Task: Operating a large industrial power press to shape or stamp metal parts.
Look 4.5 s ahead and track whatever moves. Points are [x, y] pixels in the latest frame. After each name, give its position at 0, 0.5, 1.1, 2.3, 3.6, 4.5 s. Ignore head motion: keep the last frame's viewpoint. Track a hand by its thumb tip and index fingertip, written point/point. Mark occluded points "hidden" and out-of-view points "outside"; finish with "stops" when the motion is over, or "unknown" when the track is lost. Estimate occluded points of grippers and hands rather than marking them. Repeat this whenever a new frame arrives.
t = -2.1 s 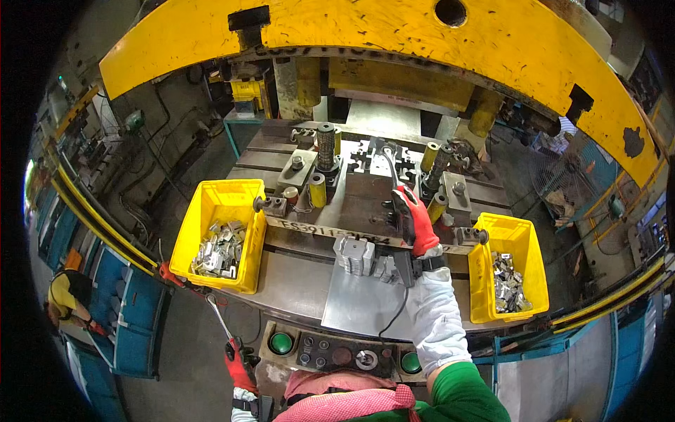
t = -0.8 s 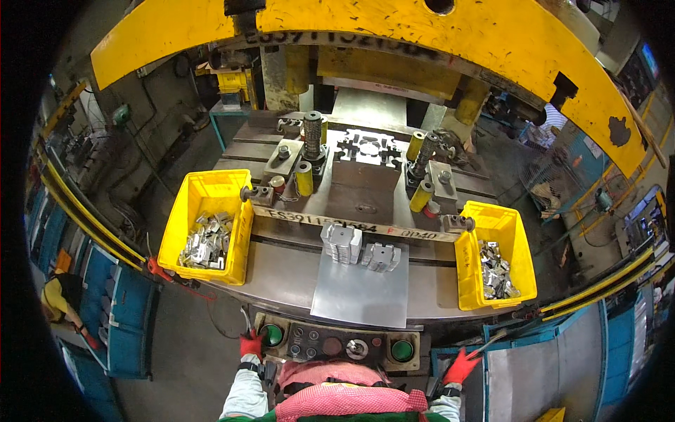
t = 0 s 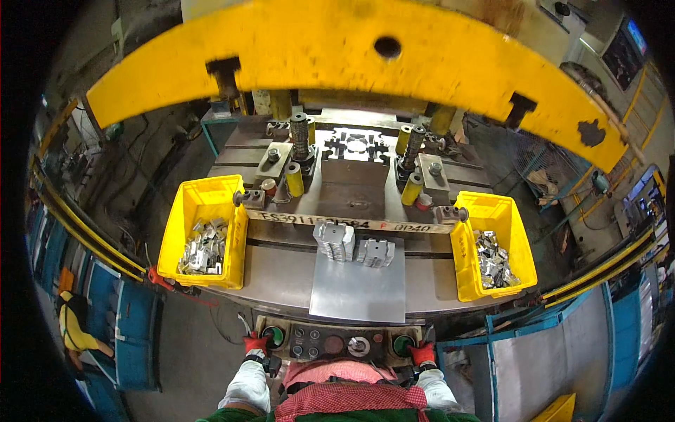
metal magnetic pick-up tool: [247, 326] [247, 325] [273, 236] [214, 268] [249, 328] [241, 319]
metal magnetic pick-up tool: [428, 334] [427, 335] [467, 230] [389, 269] [480, 336] [423, 330]
flat metal blank: hidden hidden hidden [376, 245] [353, 143] [353, 143]
left hand: [269, 334]/[248, 334] [272, 334]/[245, 336] [278, 269]/[272, 256] [223, 295]/[221, 292] [256, 340]/[249, 343] [273, 334]/[243, 328]
right hand: [406, 346]/[431, 342] [407, 347]/[431, 340] [447, 262]/[464, 245] [394, 294]/[401, 278] [454, 341]/[468, 340] [408, 345]/[427, 343]

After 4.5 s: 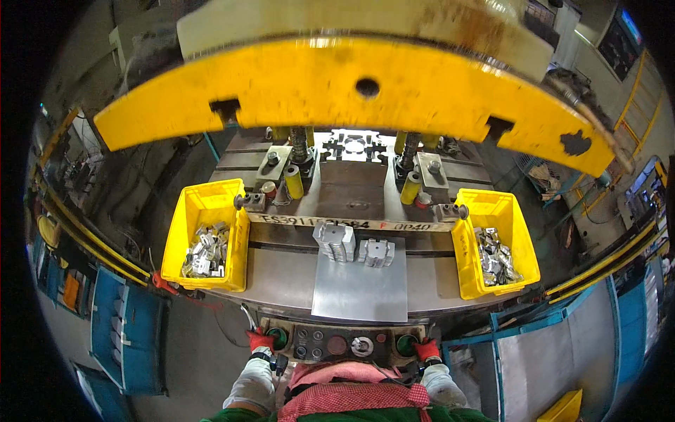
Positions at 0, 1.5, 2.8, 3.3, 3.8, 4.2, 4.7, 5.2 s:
metal magnetic pick-up tool: [250, 319] [327, 140] [213, 294] [241, 325] [254, 316] [257, 316] [249, 317] [214, 301]
metal magnetic pick-up tool: [430, 330] [376, 145] [375, 156] [504, 262] [432, 331] [437, 333] [430, 332] [519, 300]
left hand: [282, 334]/[252, 327] [347, 163]/[334, 159] [227, 320]/[228, 318] [251, 336]/[252, 338] [280, 332]/[249, 328] [283, 335]/[251, 326] [277, 332]/[248, 326] [236, 322]/[229, 315]
right hand: [415, 346]/[434, 343] [391, 176]/[402, 163] [371, 175]/[378, 168] [472, 283]/[492, 275] [414, 345]/[437, 339] [417, 347]/[441, 339] [414, 344]/[439, 339] [492, 309]/[506, 306]

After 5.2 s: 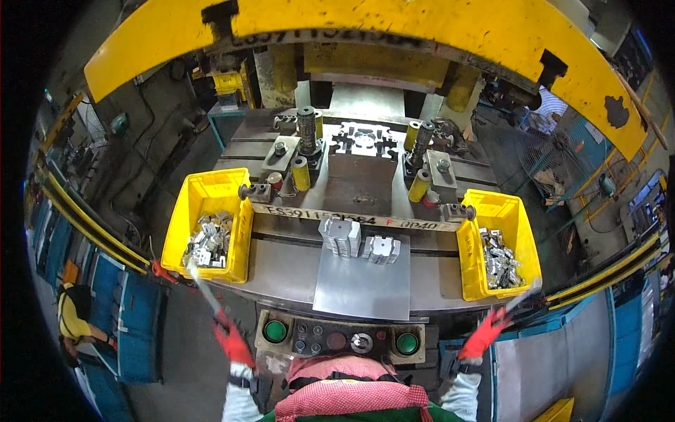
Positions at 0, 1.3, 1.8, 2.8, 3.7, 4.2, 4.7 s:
metal magnetic pick-up tool: [208, 295] [214, 260] [216, 292] [220, 327] [247, 313] stops
metal magnetic pick-up tool: [517, 301] [392, 267] [370, 153] [367, 154] [426, 329] stops
flat metal blank: hidden [385, 241] [364, 140] stops
left hand: [230, 317]/[223, 310] [225, 289]/[220, 283] [228, 319]/[225, 316] [234, 340]/[235, 342] [272, 330]/[243, 324] stops
right hand: [490, 309]/[503, 306] [395, 296]/[405, 279] [367, 171]/[371, 167] [366, 169]/[373, 168] [409, 340]/[431, 335] stops

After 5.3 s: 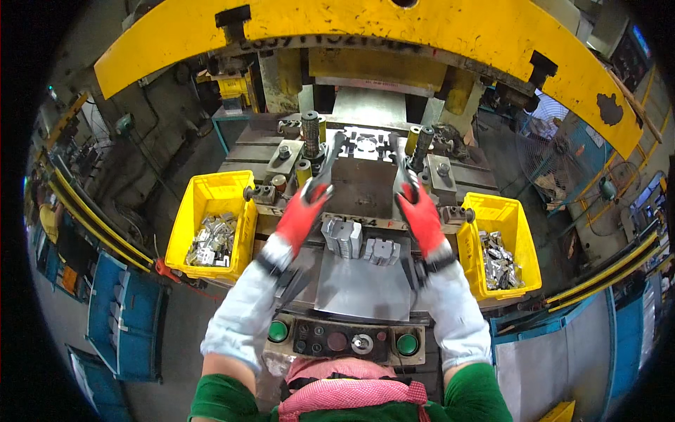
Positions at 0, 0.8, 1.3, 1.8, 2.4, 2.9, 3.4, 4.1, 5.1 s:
metal magnetic pick-up tool: [327, 167] [339, 158] [217, 234] [206, 270] [214, 303] [224, 311] [249, 318] [249, 314] [313, 185]
metal magnetic pick-up tool: [401, 167] [497, 237] [507, 257] [402, 265] [374, 153] [444, 184] [423, 330] [428, 329] [427, 182]
flat metal blank: hidden hidden hidden [390, 237] [363, 143] stops
left hand: [327, 194]/[320, 184] [343, 169]/[333, 172] [218, 259]/[217, 256] [228, 298]/[227, 290] [238, 326]/[234, 318] [245, 330]/[235, 325] [269, 332]/[252, 330] [274, 331]/[245, 325] [312, 218]/[305, 203]
right hand: [401, 197]/[409, 183] [483, 257]/[495, 249] [492, 278]/[503, 272] [400, 292]/[408, 277] [367, 170]/[373, 166] [428, 221]/[442, 206] [410, 341]/[429, 336] [410, 343]/[432, 339] [423, 221]/[434, 201]

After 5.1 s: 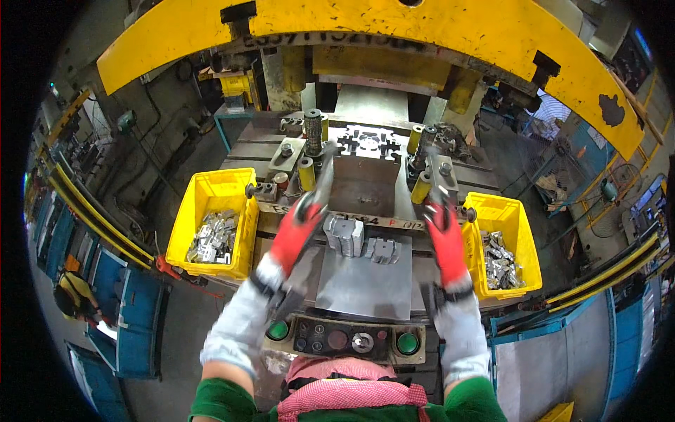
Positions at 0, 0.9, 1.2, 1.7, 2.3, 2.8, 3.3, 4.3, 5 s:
metal magnetic pick-up tool: [323, 181] [226, 247] [232, 267] [226, 294] [233, 310] [246, 316] [248, 314] [255, 306] [265, 232]
metal magnetic pick-up tool: [436, 181] [422, 271] [409, 244] [381, 155] [384, 149] [428, 175] [424, 334] [431, 333] [481, 235]
flat metal blank: hidden hidden [399, 213] [373, 141] stops
left hand: [321, 214]/[314, 199] [235, 281]/[230, 274] [242, 299]/[235, 291] [241, 322]/[237, 318] [245, 324]/[244, 326] [255, 330]/[254, 331] [279, 324]/[254, 320] [278, 325]/[250, 318] [272, 274]/[263, 259]
right hand: [431, 220]/[442, 201] [419, 307]/[433, 290] [407, 274]/[413, 260] [382, 173]/[385, 167] [388, 174]/[395, 166] [423, 201]/[426, 190] [420, 347]/[441, 342] [412, 343]/[432, 341] [459, 268]/[477, 252]

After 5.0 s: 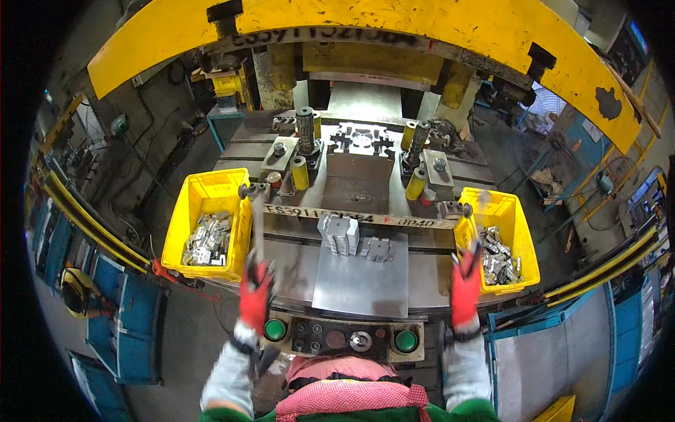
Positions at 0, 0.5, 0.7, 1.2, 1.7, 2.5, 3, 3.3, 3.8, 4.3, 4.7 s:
metal magnetic pick-up tool: [258, 232] [339, 136] [277, 167] [219, 239] [201, 246] [191, 276] [233, 314] [248, 314] [245, 317] [246, 325] [254, 319]
metal magnetic pick-up tool: [477, 230] [417, 140] [501, 202] [424, 179] [476, 189] [439, 165] [472, 273] [393, 269] [386, 162] [393, 165] [472, 336]
flat metal blank: hidden hidden hidden hidden hidden hidden [377, 245] [377, 245] [376, 137] [364, 139] [364, 139]
small stamped metal bracket: hidden [375, 141] [375, 141] [375, 141] [375, 141] [441, 123] hidden hidden hidden hidden hidden
left hand: [266, 275]/[256, 260] [344, 156]/[340, 153] [278, 204]/[274, 192] [225, 264]/[224, 262] [206, 271]/[206, 270] [203, 304]/[201, 296] [236, 328]/[239, 330] [251, 328]/[255, 331] [253, 334]/[255, 337] [255, 340]/[257, 343] [270, 332]/[263, 332]
right hand: [455, 263]/[473, 247] [418, 172]/[432, 159] [487, 234]/[497, 221] [428, 214]/[433, 199] [464, 216]/[472, 206] [431, 204]/[444, 187] [450, 302]/[464, 290] [388, 299]/[402, 281] [378, 189]/[390, 177] [393, 183]/[397, 176] [443, 344]/[460, 342]

